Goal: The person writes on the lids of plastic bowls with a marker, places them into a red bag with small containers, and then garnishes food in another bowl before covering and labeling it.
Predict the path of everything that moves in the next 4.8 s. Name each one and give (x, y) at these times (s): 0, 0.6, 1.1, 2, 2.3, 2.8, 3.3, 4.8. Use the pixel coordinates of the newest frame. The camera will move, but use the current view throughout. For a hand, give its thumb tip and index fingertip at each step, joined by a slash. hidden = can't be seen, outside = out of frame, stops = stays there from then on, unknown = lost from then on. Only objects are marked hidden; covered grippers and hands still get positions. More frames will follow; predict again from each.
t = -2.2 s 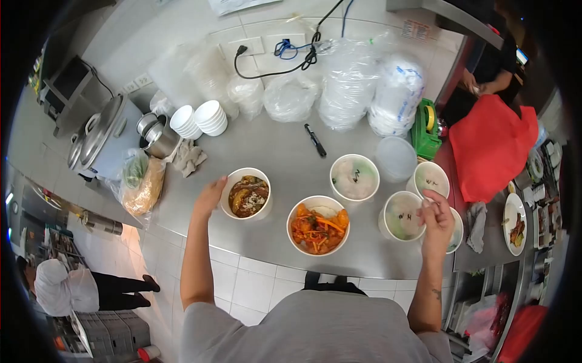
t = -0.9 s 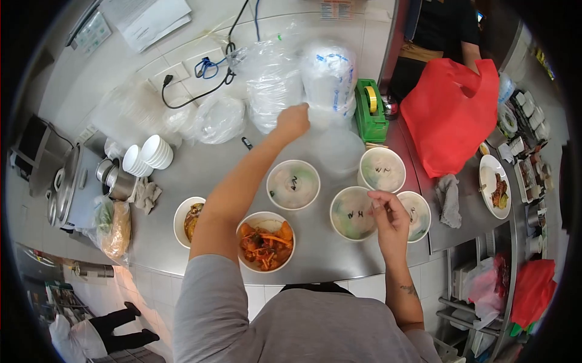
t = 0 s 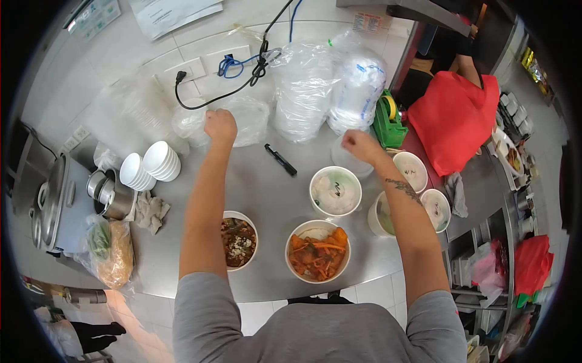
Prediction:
white paper bowl of brown eggplant: (236, 240) (236, 240) (236, 240) (236, 240) (236, 240) (236, 240) (217, 252) hidden
white paper bowl of orange food: (317, 251) (317, 251) (317, 251) (317, 251) (317, 251) (317, 251) (317, 251) (507, 257)
clear round plastic lid: (352, 156) (333, 146) (330, 137) (280, 148) (249, 155) (230, 239) (219, 249) hidden
clear round plastic lid: hidden hidden hidden hidden (313, 123) (359, 161) stops
clear round plastic lid: hidden hidden hidden hidden (313, 125) (331, 152) stops
left hand: (228, 117)/(224, 118) (312, 135)/(307, 131) (304, 117)/(298, 113) (268, 138)/(278, 131) (215, 141)/(220, 135) (205, 224)/(207, 217) (200, 240)/(202, 222) (523, 227)/(524, 225)
right hand: (349, 149)/(348, 146) (353, 140)/(356, 135) (345, 126)/(347, 125) (277, 122)/(274, 123) (335, 108)/(334, 116) (275, 207)/(270, 188) (239, 242)/(234, 221) (509, 269)/(507, 263)

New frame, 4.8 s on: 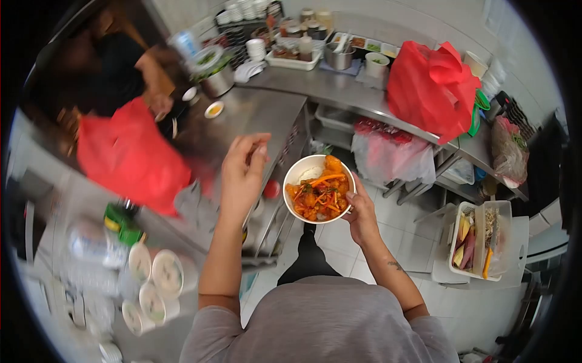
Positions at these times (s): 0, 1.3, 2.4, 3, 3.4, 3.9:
white paper bowl of orange food: (319, 189) (355, 63) (206, 340) (153, 357) stops
clear round plastic lid: (133, 279) (133, 279) (133, 279) (137, 277) (127, 275) (153, 355)
left hand: (263, 149)/(267, 140) (346, 31)/(346, 30) (191, 350)/(184, 337) (121, 276)/(121, 275) (113, 275)/(110, 271) (143, 358)/(140, 354)
right hand: (349, 195)/(351, 175) (372, 69)/(375, 77) (207, 324)/(203, 308) (154, 342)/(152, 330) (149, 321)/(150, 311) (139, 342)/(145, 341)

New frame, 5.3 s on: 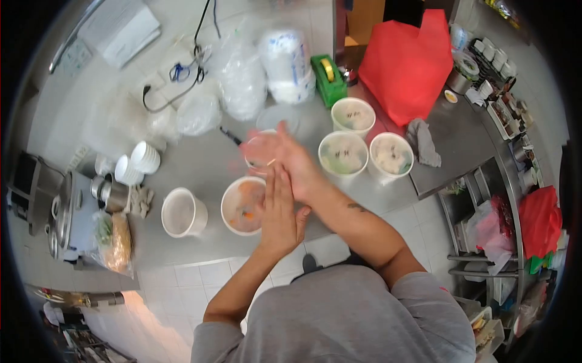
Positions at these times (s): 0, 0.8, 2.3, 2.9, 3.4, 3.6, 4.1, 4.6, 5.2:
white paper bowl of orange food: (246, 206) (246, 206) (247, 228) (231, 232) (244, 213) stops
clear round plastic lid: (246, 205) (246, 205) (247, 227) (231, 232) (241, 213) stops
left hand: (297, 202)/(283, 178) (342, 104)/(337, 104) (250, 256)/(253, 258) (218, 248)/(217, 240) (277, 112)/(273, 116) (330, 74)/(324, 82) (387, 170)/(385, 168) (313, 192)/(313, 194) (185, 241)/(189, 250)
right hand: (291, 130)/(269, 129) (336, 79)/(330, 90) (243, 202)/(239, 192) (232, 212)/(237, 210) (345, 85)/(337, 92) (347, 77)/(337, 94) (333, 85)/(331, 90) (286, 89)/(283, 83) (187, 191)/(186, 180)

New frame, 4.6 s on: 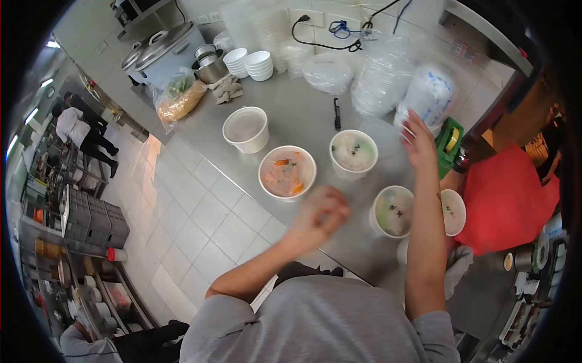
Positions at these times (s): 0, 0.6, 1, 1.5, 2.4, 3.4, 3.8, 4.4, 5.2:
white paper bowl of brown eggplant: (246, 130) (246, 130) (242, 122) (255, 123) stops
white paper bowl of orange food: (287, 173) (287, 173) (287, 173) (287, 173) (287, 173) (287, 173) (279, 182) (287, 173) (283, 172)
clear round plastic lid: (245, 124) (245, 124) (243, 122) (254, 121) stops
clear round plastic lid: (287, 172) (287, 172) (287, 172) (287, 172) (287, 172) (287, 172) (278, 181) (286, 172) (282, 171)
left hand: (344, 215)/(344, 216) (228, 148)/(225, 157) (227, 127)/(226, 123) (240, 114)/(244, 118) (434, 180)/(431, 183) (262, 209)/(263, 216) (249, 202)/(250, 206) (267, 153)/(264, 149) (416, 231)/(414, 229)
right hand: (408, 121)/(410, 115) (267, 117)/(274, 110) (259, 106)/(262, 114) (260, 115)/(277, 116) (452, 154)/(441, 159) (297, 145)/(303, 126) (302, 160)/(305, 154) (319, 169)/(326, 164) (443, 158)/(438, 159)

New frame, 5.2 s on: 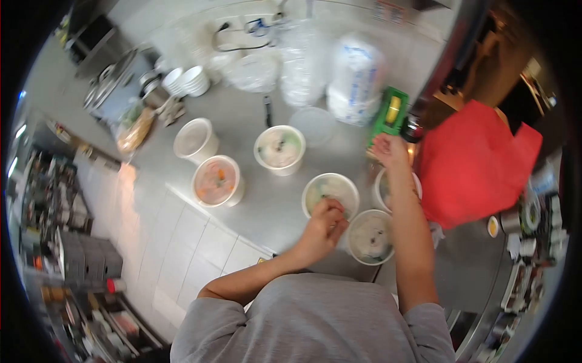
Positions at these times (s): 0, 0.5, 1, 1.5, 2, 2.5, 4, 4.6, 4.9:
white paper bowl of brown eggplant: (195, 141) (195, 141) (195, 141) (184, 130) (199, 120) (199, 120) (203, 123) stops
clear round plastic lid: (192, 137) (192, 137) (192, 137) (184, 129) (199, 119) stops
black marker: (267, 111) (267, 111) (267, 111) (267, 111) (267, 107) (165, 92) (183, 116) stops
left hand: (345, 219)/(343, 217) (229, 182)/(228, 180) (187, 157)/(187, 161) (172, 136)/(179, 133) (188, 110)/(191, 107) (153, 82)/(162, 88) (191, 114)/(187, 115) (190, 110)/(187, 111) (193, 114)/(190, 114)
right hand: (384, 132)/(380, 134) (280, 93)/(286, 88) (205, 121)/(207, 117) (190, 115)/(196, 120) (261, 114)/(271, 111) (208, 121)/(215, 128) (215, 111)/(222, 124) stops

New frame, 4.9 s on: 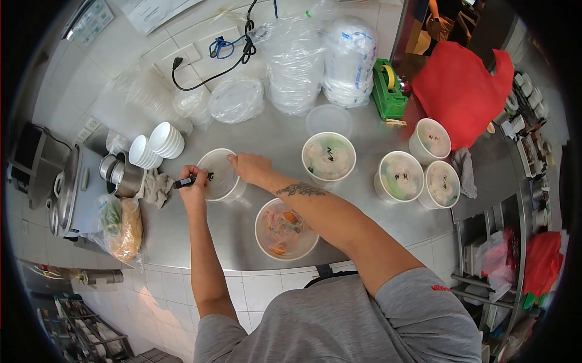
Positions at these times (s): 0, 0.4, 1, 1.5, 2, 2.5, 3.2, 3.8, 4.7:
black marker: (191, 181) (190, 179) (196, 176) (199, 175) (201, 175) (202, 174) (209, 171) (239, 235) (254, 243)
left hand: (206, 171)/(201, 173) (203, 169)/(199, 173) (209, 167)/(205, 171) (213, 165)/(210, 168) (215, 166)/(211, 169) (217, 164)/(213, 167) (222, 163)/(217, 164) (247, 218)/(244, 221) (264, 229)/(261, 234)
right hand: (231, 156)/(241, 168) (230, 156)/(240, 167) (230, 156)/(240, 168) (231, 155)/(240, 168) (231, 155)/(240, 168) (232, 155)/(241, 168) (232, 153)/(240, 166) (285, 200)/(291, 204) (275, 198)/(281, 200)

